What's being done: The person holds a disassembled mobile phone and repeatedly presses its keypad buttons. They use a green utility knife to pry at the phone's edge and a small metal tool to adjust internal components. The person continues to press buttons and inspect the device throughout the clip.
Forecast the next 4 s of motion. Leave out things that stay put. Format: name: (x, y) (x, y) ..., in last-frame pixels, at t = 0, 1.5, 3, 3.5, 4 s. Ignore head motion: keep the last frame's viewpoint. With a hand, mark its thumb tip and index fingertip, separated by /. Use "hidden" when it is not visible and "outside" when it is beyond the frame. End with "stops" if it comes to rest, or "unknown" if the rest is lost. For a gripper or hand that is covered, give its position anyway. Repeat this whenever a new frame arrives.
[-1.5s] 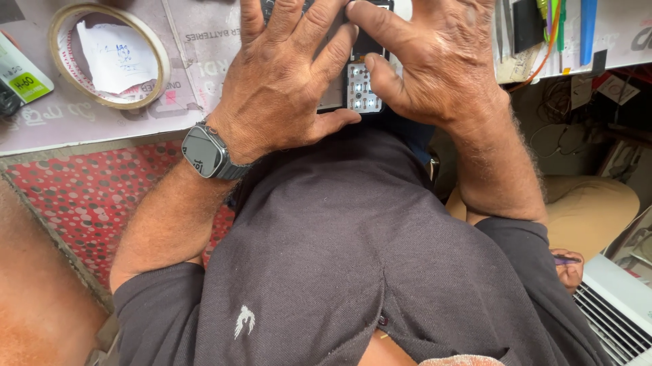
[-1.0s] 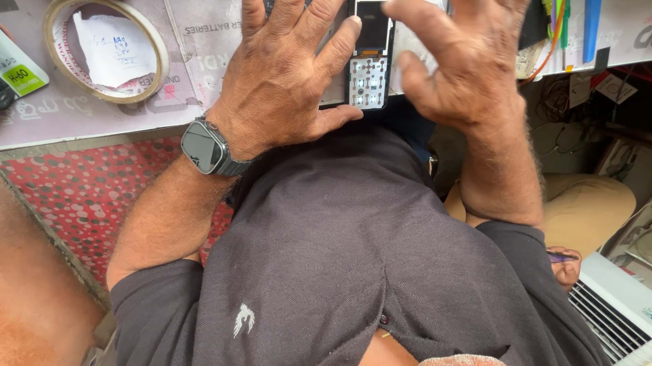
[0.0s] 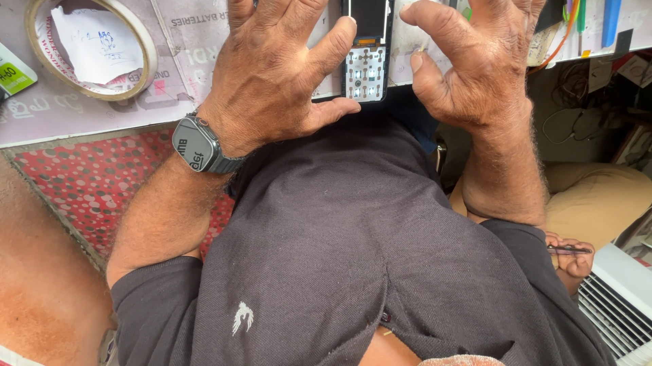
left hand: (335, 107)/(330, 41) (338, 108)/(333, 35) (338, 110)/(347, 2) stops
right hand: (428, 60)/(417, 23) (407, 61)/(391, 26) (413, 23)/outside (409, 36)/outside (419, 52)/(425, 15)

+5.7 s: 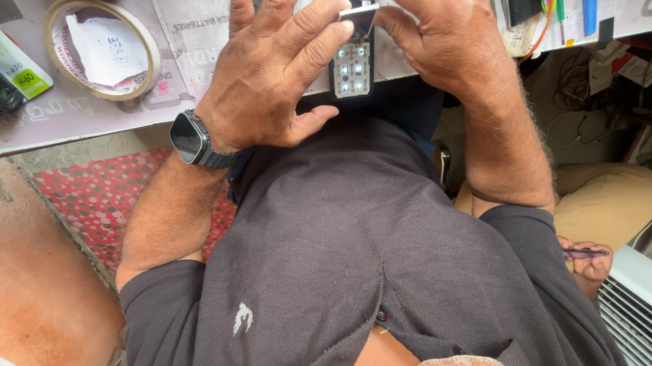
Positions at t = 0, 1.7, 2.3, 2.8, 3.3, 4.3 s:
disassembled keypad mobile phone: (354, 39) (351, 39) (349, 55) (347, 69) (345, 73) (334, 55)
left hand: (317, 108)/(330, 42) (331, 103)/(340, 10) (326, 85)/(297, 4) (320, 66)/(323, 6) (327, 74)/(325, 21) (314, 67)/outside
right hand: (381, 19)/outside (403, 31)/(408, 5) unknown

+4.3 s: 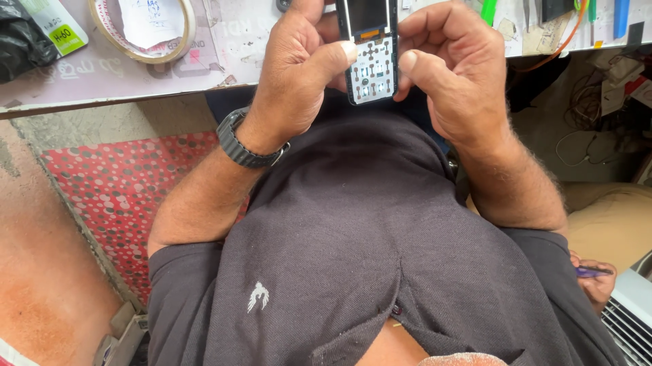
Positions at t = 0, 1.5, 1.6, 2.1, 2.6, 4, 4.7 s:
disassembled keypad mobile phone: (369, 36) (368, 47) (368, 47) (369, 47) (377, 55) stops
left hand: (348, 46)/outside (353, 34)/(362, 5) (353, 34)/(361, 4) (350, 41)/outside (361, 67)/(362, 2) (364, 70)/outside (355, 70)/outside
right hand: (409, 52)/(407, 35) (390, 62)/(391, 51) (391, 62)/(391, 51) (390, 64)/(389, 52) (396, 68)/(393, 64) (413, 63)/(405, 53) (418, 52)/(411, 45)

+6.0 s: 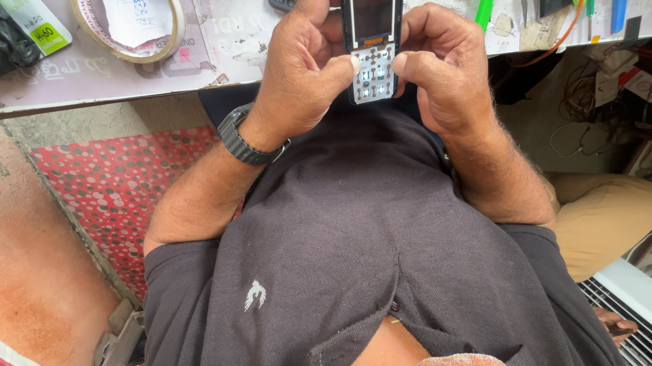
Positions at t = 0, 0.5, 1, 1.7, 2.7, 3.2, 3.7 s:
disassembled keypad mobile phone: (372, 42) (372, 41) (382, 17) (388, 11) (379, 10) (377, 10) (384, 21)
left hand: (353, 60)/outside (359, 62)/outside (367, 36)/outside (373, 30)/outside (372, 19)/outside (364, 6)/(358, 16) (376, 6)/(354, 17)
right hand: (400, 59)/(394, 46) (396, 60)/(396, 45) (402, 41)/(402, 30) (411, 31)/(407, 19) (506, 6)/(513, 2) (462, 43)/(480, 31) (406, 78)/(408, 33)

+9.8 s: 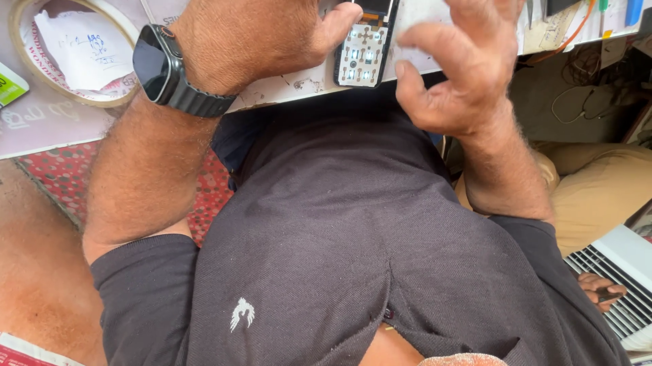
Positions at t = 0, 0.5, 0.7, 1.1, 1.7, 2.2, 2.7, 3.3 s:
right hand: (404, 62)/(406, 43) (397, 72)/(386, 53) (398, 56)/(399, 36) (400, 23)/outside (399, 22)/outside (398, 21)/outside (396, 19)/outside (411, 46)/(403, 42)

